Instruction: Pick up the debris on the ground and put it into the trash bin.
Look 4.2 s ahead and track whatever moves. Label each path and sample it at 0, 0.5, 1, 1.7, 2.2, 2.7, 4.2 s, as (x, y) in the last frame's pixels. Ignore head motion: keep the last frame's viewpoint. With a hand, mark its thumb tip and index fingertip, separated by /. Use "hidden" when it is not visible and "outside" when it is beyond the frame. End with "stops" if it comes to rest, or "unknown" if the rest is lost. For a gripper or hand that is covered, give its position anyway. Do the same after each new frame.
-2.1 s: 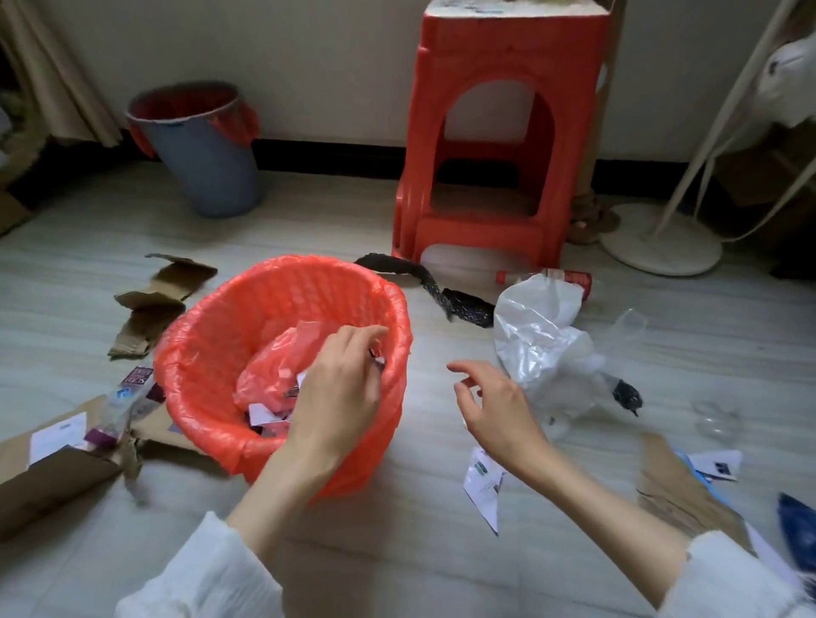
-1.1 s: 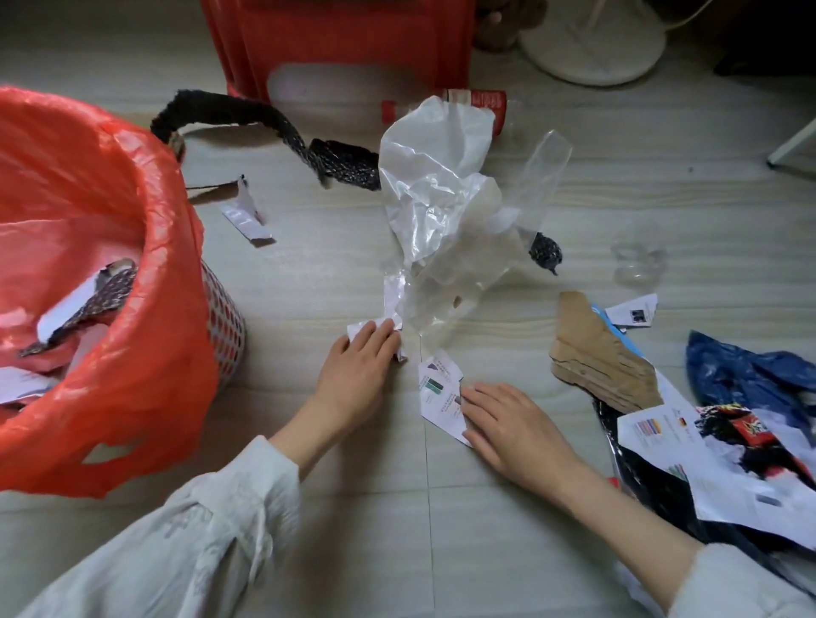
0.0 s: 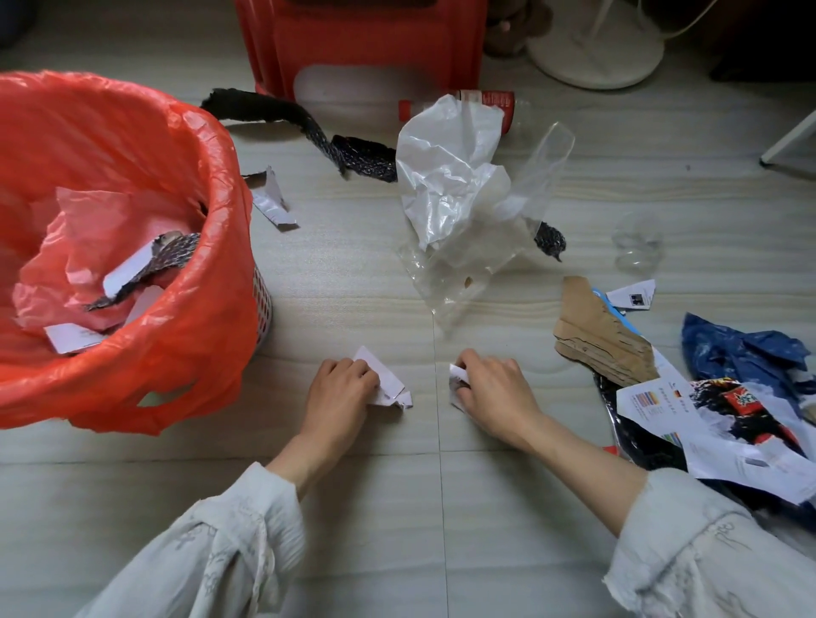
white paper scrap with green mark: (458, 385) (453, 400) (461, 369) (162, 218) (134, 228) stops
white paper scrap with colored stripes: (384, 382) (389, 414) (395, 379) (121, 273) (57, 284) stops
black bubble wrap strip with crumpled end: (316, 134) (316, 134) (316, 134) (316, 134) (316, 134) (316, 134) (312, 181)
left hand: (351, 398)/(365, 403) (348, 439)/(360, 432) (359, 395)/(376, 381) (0, 233)/outside (346, 284)/(375, 240) (332, 237)/(313, 200) (310, 232)/(285, 214)
right hand: (459, 373)/(459, 364) (460, 394)/(451, 389) (457, 366)/(462, 353) (134, 182)/(146, 162) (398, 291)/(396, 311) (406, 313)/(404, 275) (376, 268)/(376, 275)

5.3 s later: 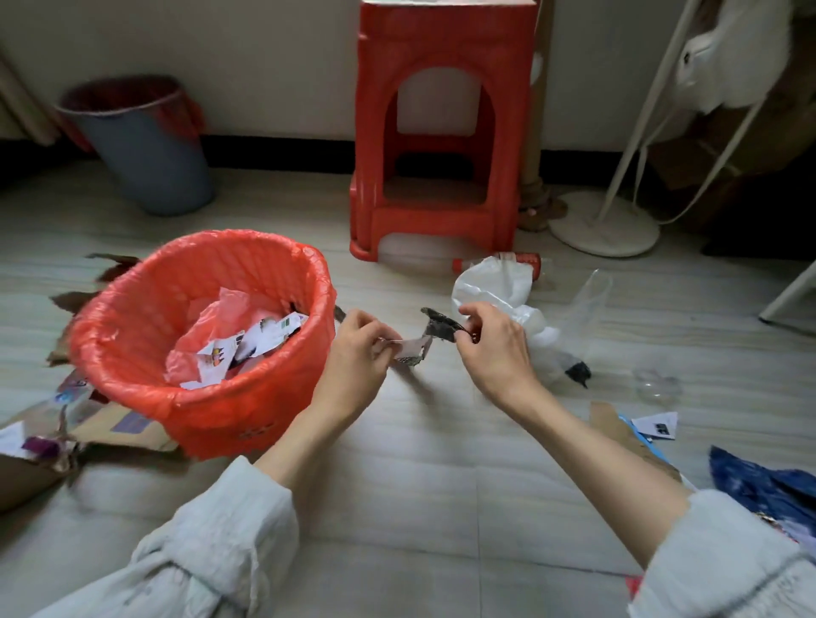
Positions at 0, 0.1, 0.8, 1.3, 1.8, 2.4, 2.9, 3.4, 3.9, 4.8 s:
small white paper scrap: (411, 348) (407, 347) (287, 236) (188, 351) hidden hidden hidden hidden hidden hidden
black bubble wrap strip with crumpled end: (440, 327) (433, 317) (358, 244) (314, 250) (281, 255) (206, 319) (241, 321) (271, 299) (276, 282) (236, 277)
left hand: (388, 347)/(393, 342) (394, 350)/(398, 349) (280, 237)/(287, 241) (312, 286)/(291, 239) (257, 265)/(262, 228) (123, 270)/(127, 242) (186, 272)/(199, 244) (217, 260)/(233, 216) (238, 245)/(225, 236) (211, 257)/(194, 243)
right hand: (462, 325)/(453, 310) (454, 315)/(438, 308) (381, 226)/(380, 223) (329, 249)/(326, 243) (287, 252)/(285, 247) (219, 333)/(245, 306) (290, 274)/(278, 298) (281, 320)/(284, 311) (286, 320)/(280, 326) (301, 292)/(288, 278)

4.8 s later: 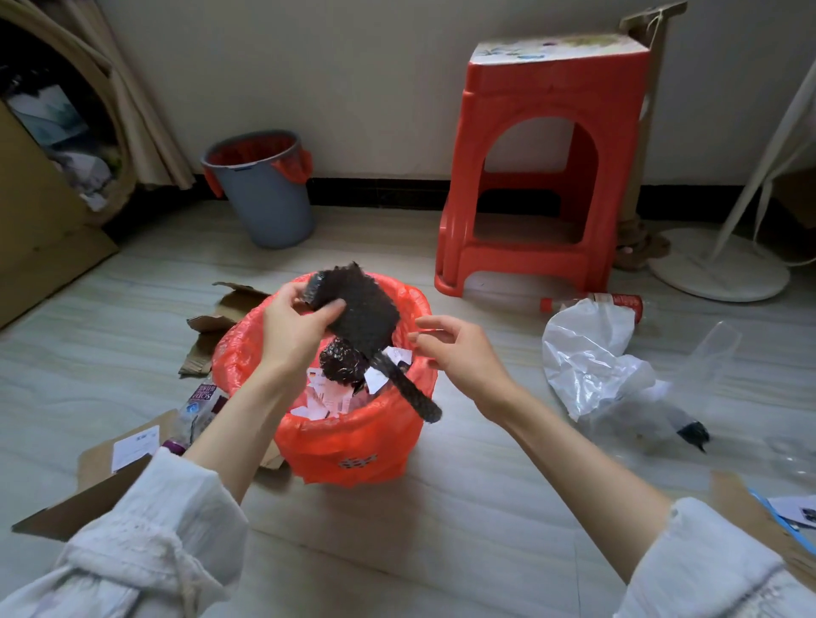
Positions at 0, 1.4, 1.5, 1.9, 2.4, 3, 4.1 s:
black bubble wrap strip with crumpled end: (361, 321) (357, 356) stops
torn brown cardboard piece: (755, 520) (755, 520) (755, 520) (745, 529) (680, 502) (503, 496) (246, 507)
left hand: (342, 303)/(329, 290) (553, 447)/(579, 437) (569, 510)/(589, 485) (527, 584)/(547, 515) (528, 580)/(552, 515) (486, 509)/(492, 498) (437, 523)/(437, 505)
right hand: (417, 338)/(405, 324) (639, 500)/(627, 466) (699, 561)/(685, 523) (758, 565)/(779, 532) (711, 513)/(702, 509) (536, 501)/(531, 512) (533, 496)/(533, 482)

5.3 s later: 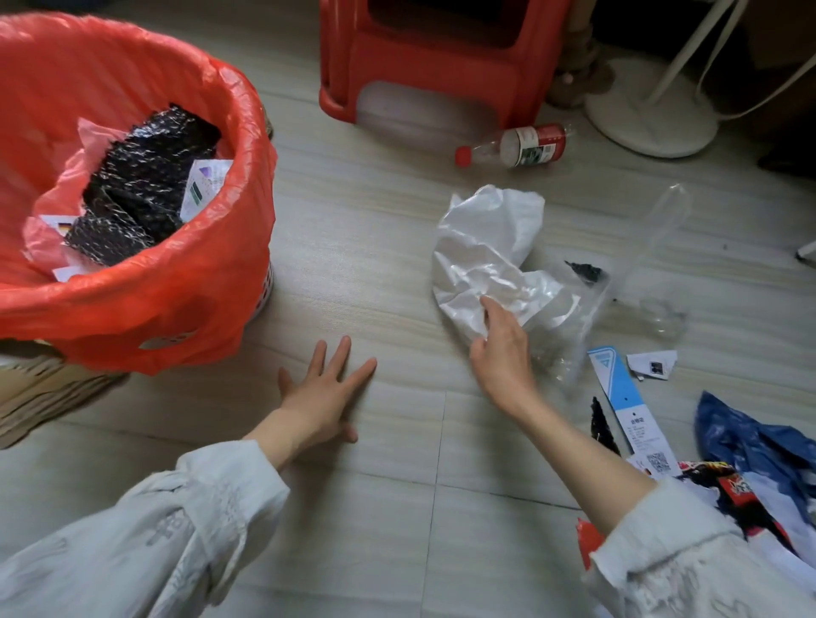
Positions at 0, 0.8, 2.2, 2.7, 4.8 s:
white plastic bag: (495, 261) (441, 415) (444, 447) (423, 462) (188, 226)
left hand: (355, 432)/(373, 356) (400, 446)/(401, 442) (398, 481)/(436, 459) (426, 510)/(440, 429) (162, 196)/(168, 190)
right hand: (486, 338)/(482, 294) (471, 444)/(439, 421) (468, 463)/(466, 447) (439, 473)/(418, 461) (184, 209)/(169, 167)

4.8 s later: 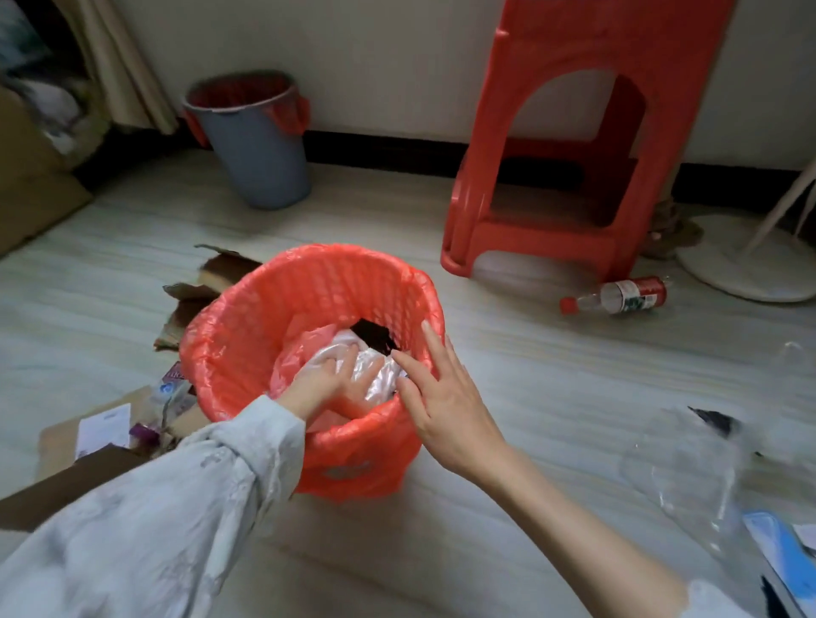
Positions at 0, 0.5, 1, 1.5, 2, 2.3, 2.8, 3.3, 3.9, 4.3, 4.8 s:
white plastic bag: (357, 367) (345, 369) stops
clear plastic bag: (695, 471) (695, 471) (695, 471) (649, 470) (539, 561) outside outside outside (562, 608) (536, 545) (543, 365)
left hand: (351, 349)/(350, 342) (383, 358)/(382, 338) (518, 365)/(540, 343) (534, 491)/(530, 461) (565, 606)/(535, 520) outside/(535, 556) outside/(559, 560) (534, 599)/(544, 591) (546, 582)/(540, 547) (531, 521)/(555, 527) (511, 386)/(524, 346)
right hand: (399, 375)/(386, 343) (397, 371)/(396, 325) (622, 407)/(639, 356) (659, 542)/(637, 483) outside outside/(593, 595) outside outside/(572, 601) (594, 596)/(602, 606) outside/(549, 554) (596, 463)/(566, 415)

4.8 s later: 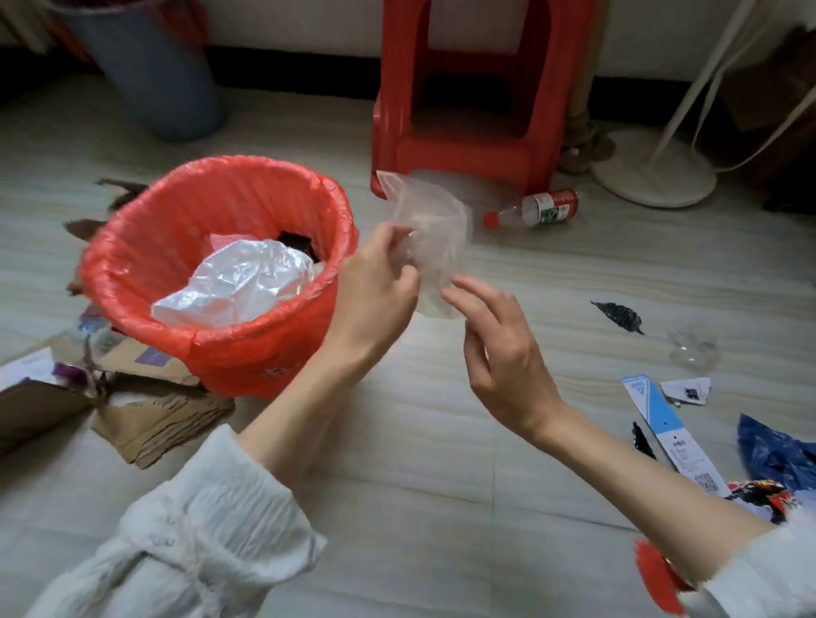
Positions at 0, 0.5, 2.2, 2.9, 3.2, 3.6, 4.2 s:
trash basket with red liner: (223, 270) (234, 283) (507, 340) (494, 364) (492, 396) (487, 381) (487, 381)
clear plastic bag: (427, 240) (295, 232) (581, 403) (574, 421) (587, 471) (561, 393) (561, 393)
left hand: (400, 261)/(411, 225) (260, 228)/(260, 213) (610, 415)/(605, 412) (580, 429)/(583, 413) (617, 479)/(659, 454) (751, 550)/(777, 537) outside
right hand: (475, 320)/(452, 285) (321, 256)/(341, 260) (719, 369)/(710, 363) (688, 466)/(666, 438) (711, 572)/(680, 535) outside outside

